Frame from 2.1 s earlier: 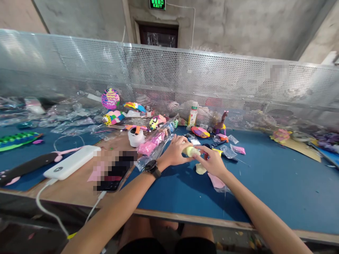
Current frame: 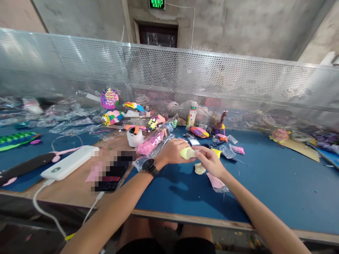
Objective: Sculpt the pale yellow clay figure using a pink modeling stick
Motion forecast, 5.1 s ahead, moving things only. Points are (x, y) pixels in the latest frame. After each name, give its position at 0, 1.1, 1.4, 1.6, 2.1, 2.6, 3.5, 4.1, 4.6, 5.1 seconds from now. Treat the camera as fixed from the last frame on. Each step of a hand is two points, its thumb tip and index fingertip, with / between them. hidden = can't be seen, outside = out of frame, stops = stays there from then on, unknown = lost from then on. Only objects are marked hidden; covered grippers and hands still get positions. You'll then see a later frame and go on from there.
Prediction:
right hand: (194, 152)/(189, 150) (192, 155)/(192, 149) (192, 159)/(191, 153) (191, 163)/(188, 154) (191, 159)/(190, 154) (192, 155)/(192, 152) (193, 154)/(193, 153) (197, 148)/(196, 153) (195, 149)/(198, 164) (198, 150)/(201, 161)

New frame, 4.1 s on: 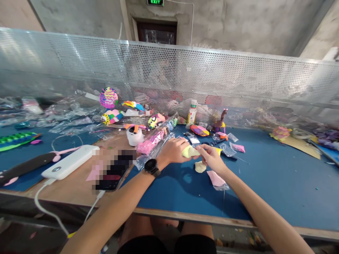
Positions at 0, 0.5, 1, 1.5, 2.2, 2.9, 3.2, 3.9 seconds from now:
left hand: (193, 156)/(188, 147) (192, 156)/(188, 148) (196, 156)/(189, 149) (197, 157)/(191, 151) (197, 162)/(192, 154) (195, 159)/(191, 151) (194, 157)/(189, 150) (193, 155)/(189, 147)
right hand: (197, 146)/(196, 151) (195, 147)/(198, 162) (198, 148)/(202, 159) (200, 151)/(200, 158) (197, 158)/(197, 160) (197, 157)/(198, 158) (195, 156)/(193, 152) (193, 154)/(194, 151)

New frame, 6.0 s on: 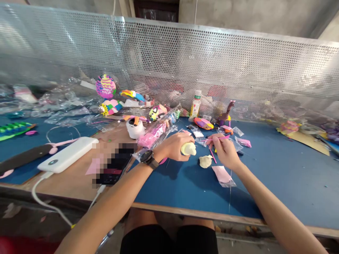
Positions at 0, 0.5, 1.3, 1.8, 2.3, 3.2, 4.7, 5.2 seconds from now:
pink modeling stick: (212, 153) (217, 155) (212, 161) (209, 164) (211, 165) (216, 165) (203, 150) (206, 150)
left hand: (188, 154)/(193, 147) (199, 159)/(197, 146) (196, 156)/(196, 146) (196, 157)/(195, 146) (195, 155)/(194, 145) (195, 154)/(194, 143) (193, 152)/(195, 145) (192, 153)/(196, 146)
right hand: (214, 137)/(209, 144) (216, 155)/(210, 155) (207, 160)/(199, 160) (203, 160)/(196, 161) (204, 161)/(197, 163) (210, 162)/(202, 162) (203, 151)/(193, 150) (202, 150)/(199, 152)

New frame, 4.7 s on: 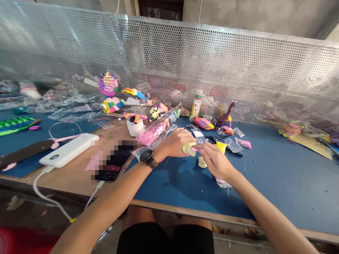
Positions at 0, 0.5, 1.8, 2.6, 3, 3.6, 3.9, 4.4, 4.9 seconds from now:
pale yellow clay figure: (189, 149) (189, 150) (191, 151) (191, 152) (191, 150) (191, 150) (188, 138) stops
pink modeling stick: (202, 150) (204, 150) (207, 151) (208, 146) (208, 151) (210, 151) (205, 145) (200, 143) (196, 143)
left hand: (192, 152)/(194, 145) (191, 153)/(195, 146) (196, 162)/(199, 149) (196, 161)/(199, 149) (195, 156)/(198, 147) (194, 156)/(198, 147) (192, 140)/(190, 131) (189, 139)/(191, 129) (188, 138)/(191, 127)
right hand: (202, 151)/(192, 149) (201, 150)/(198, 151) (201, 149)/(199, 150) (206, 145)/(203, 148) (201, 149)/(200, 152) (202, 148)/(200, 151) (203, 146)/(202, 146) (198, 145)/(198, 148) (194, 148)/(196, 150)

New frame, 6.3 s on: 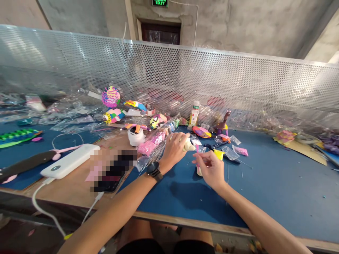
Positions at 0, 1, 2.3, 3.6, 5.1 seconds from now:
pale yellow clay figure: (189, 145) (190, 156) (192, 158) (193, 158) (189, 160)
pink modeling stick: (198, 151) (204, 163) (207, 159) (208, 159) (207, 165)
left hand: (185, 145)/(189, 137) (193, 159)/(194, 152) (192, 167)/(195, 155) (195, 168)/(193, 157) (190, 168)/(197, 161)
right hand: (196, 155)/(198, 158) (196, 164)/(190, 154) (194, 157)/(193, 154) (195, 155)/(195, 155) (195, 163)/(191, 158)

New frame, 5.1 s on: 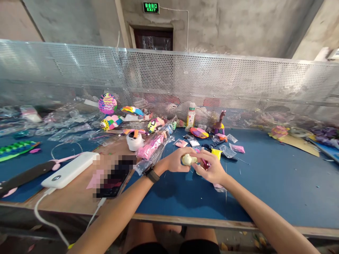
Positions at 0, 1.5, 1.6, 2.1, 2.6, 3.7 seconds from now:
pale yellow clay figure: (188, 160) (188, 164) (189, 164) (191, 164) (191, 159) (188, 168)
pink modeling stick: (204, 164) (203, 163) (203, 163) (202, 155) (201, 157) (205, 164)
left hand: (189, 169)/(196, 161) (191, 172)/(193, 167) (191, 172)/(193, 167) (198, 174)/(196, 164) (199, 163)/(195, 156) (199, 180)/(197, 171)
right hand: (193, 163)/(189, 158) (192, 169)/(188, 162) (193, 169)/(188, 162) (189, 166)/(190, 157) (190, 165)/(189, 160) (192, 173)/(192, 167)

